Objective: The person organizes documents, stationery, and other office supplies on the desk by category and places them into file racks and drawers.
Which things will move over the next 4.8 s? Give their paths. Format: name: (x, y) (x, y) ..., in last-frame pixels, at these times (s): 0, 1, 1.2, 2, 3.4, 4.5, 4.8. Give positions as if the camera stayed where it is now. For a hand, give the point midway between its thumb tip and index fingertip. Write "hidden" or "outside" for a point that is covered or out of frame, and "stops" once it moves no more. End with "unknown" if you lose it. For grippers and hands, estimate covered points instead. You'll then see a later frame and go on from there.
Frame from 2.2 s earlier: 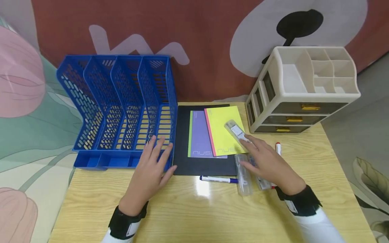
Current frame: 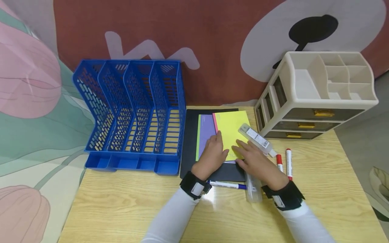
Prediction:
yellow notebook with pink spine: (233, 135) (231, 136) (231, 135) (228, 126) (217, 135) (207, 136) (201, 136)
left hand: (225, 140) (224, 138) (225, 138) (217, 131) (205, 134) (197, 138) (191, 139)
right hand: (235, 155) (246, 145) (245, 145) (242, 136) (234, 136) (224, 136) (221, 139)

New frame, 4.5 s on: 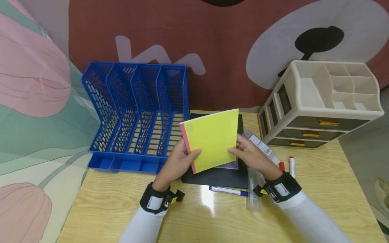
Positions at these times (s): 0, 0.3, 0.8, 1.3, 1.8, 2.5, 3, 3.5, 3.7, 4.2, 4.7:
yellow notebook with pink spine: (211, 140) (205, 140) (175, 126) (154, 114) (151, 111) (165, 104) (171, 104) (175, 103) (176, 105) (179, 109) (180, 109)
left hand: (201, 142) (195, 142) (169, 138) (152, 129) (149, 126) (162, 113) (167, 109) (171, 108) (174, 109) (181, 114) (181, 114)
right hand: (228, 141) (225, 143) (241, 148) (254, 151) (264, 154) (277, 156) (279, 159) (279, 161) (279, 162) (282, 162) (279, 162)

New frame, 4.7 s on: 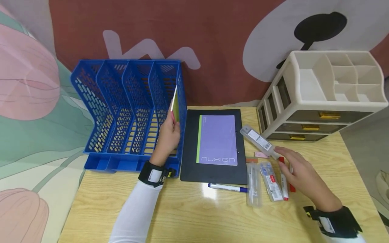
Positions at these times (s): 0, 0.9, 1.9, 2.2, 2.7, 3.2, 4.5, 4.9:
left hand: (177, 112) (178, 111) (189, 133) (203, 140) (209, 145) (207, 144) (203, 141) (203, 145)
right hand: (278, 158) (276, 159) (239, 141) (236, 140) (235, 139) (233, 139) (237, 136) (235, 141)

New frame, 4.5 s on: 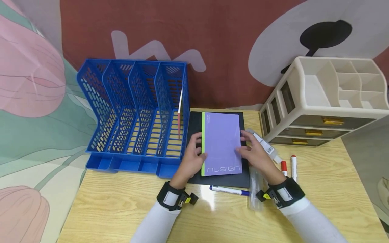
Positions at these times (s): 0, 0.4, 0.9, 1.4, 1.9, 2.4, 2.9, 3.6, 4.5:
purple notebook with green spine: (221, 144) (222, 146) (220, 150) (219, 153) (217, 147) (194, 135) (167, 136) (140, 132) (152, 114)
left hand: (207, 143) (206, 146) (209, 145) (211, 152) (207, 152) (186, 146) (161, 149) (138, 144) (151, 125)
right hand: (241, 139) (238, 144) (236, 146) (235, 147) (237, 146) (249, 149) (259, 153) (272, 160) (284, 166)

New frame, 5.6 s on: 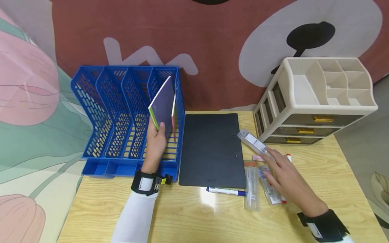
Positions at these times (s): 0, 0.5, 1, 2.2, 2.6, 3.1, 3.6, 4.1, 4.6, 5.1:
purple notebook with green spine: (163, 107) (169, 109) (171, 109) (174, 113) stops
left hand: (161, 115) (168, 114) (171, 118) (176, 122) (174, 124) (172, 135) (188, 150) (209, 163) (213, 163) unknown
right hand: (264, 164) (263, 168) (262, 169) (262, 170) (262, 159) (254, 153) (244, 151) (241, 150) (241, 150) (242, 147)

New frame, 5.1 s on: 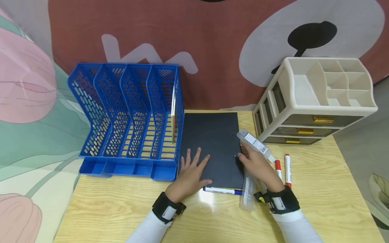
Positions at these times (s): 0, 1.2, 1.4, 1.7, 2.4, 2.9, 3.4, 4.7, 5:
black folder: (212, 149) (215, 143) (218, 143) (227, 139) (230, 138) (229, 126) (204, 125) (203, 128) (208, 129)
right hand: (241, 147) (240, 145) (242, 146) (253, 146) (254, 149) (247, 150) (224, 156) (245, 124) (240, 133)

